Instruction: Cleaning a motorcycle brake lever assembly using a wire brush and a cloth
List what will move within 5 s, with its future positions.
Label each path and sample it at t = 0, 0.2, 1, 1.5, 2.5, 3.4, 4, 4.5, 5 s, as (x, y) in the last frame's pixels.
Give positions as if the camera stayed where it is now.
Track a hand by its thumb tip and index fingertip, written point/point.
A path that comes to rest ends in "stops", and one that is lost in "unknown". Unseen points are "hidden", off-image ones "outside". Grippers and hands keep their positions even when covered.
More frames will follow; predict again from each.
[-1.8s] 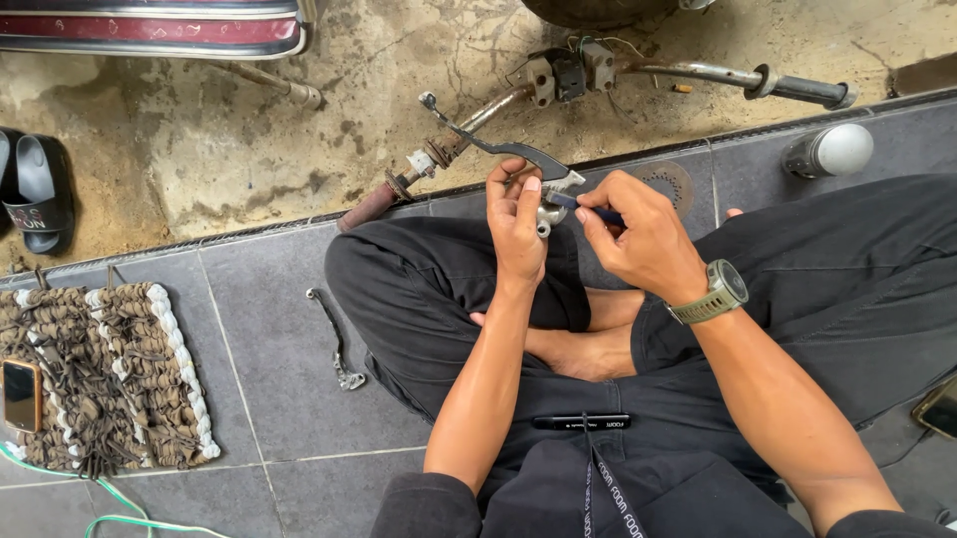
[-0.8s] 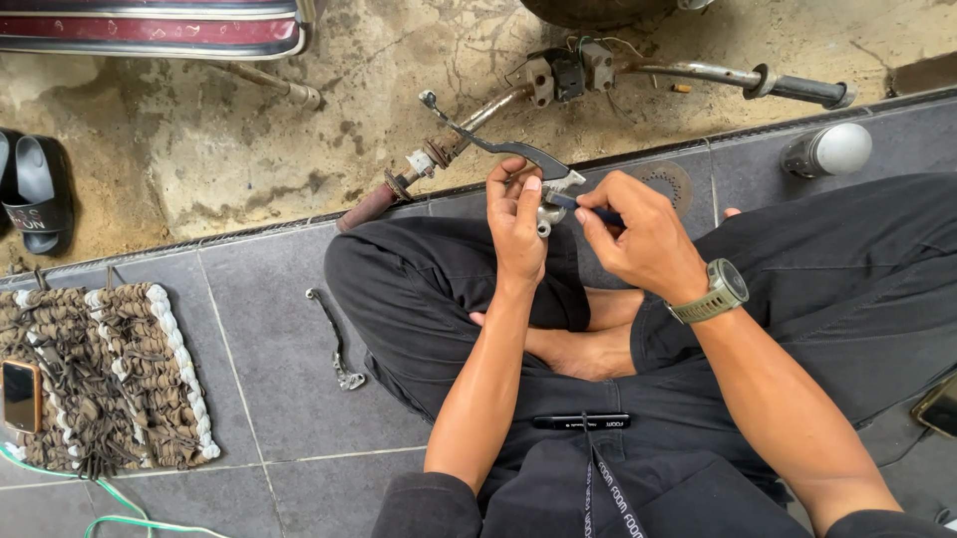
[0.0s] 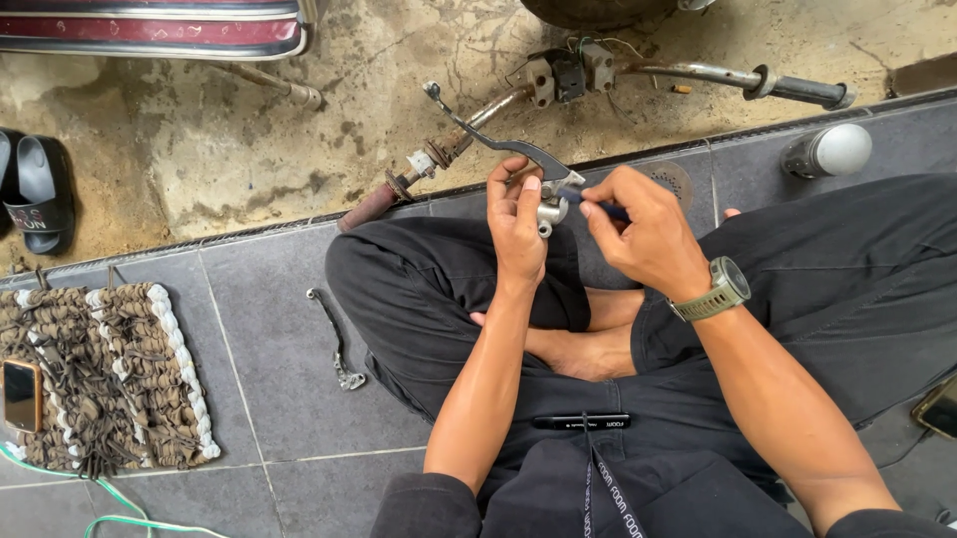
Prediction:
small blue wire brush: (600, 206) (596, 210) (602, 202) (602, 202) (599, 207) (594, 206) (605, 204) (617, 191) (613, 192)
left hand: (530, 179)/(518, 159) (532, 179)/(520, 158) (534, 178)/(523, 158) (536, 180)/(522, 160) (536, 184)/(522, 160) (537, 183)/(524, 160) (543, 184)/(544, 161) (545, 186)/(548, 165) (554, 186)/(552, 166)
right hand: (588, 203)/(589, 193) (585, 206)/(585, 197) (592, 197)/(592, 188) (589, 198)/(593, 190) (585, 204)/(589, 194) (585, 204)/(588, 195) (594, 202)/(596, 193) (605, 190)/(605, 181) (601, 193)/(600, 188)

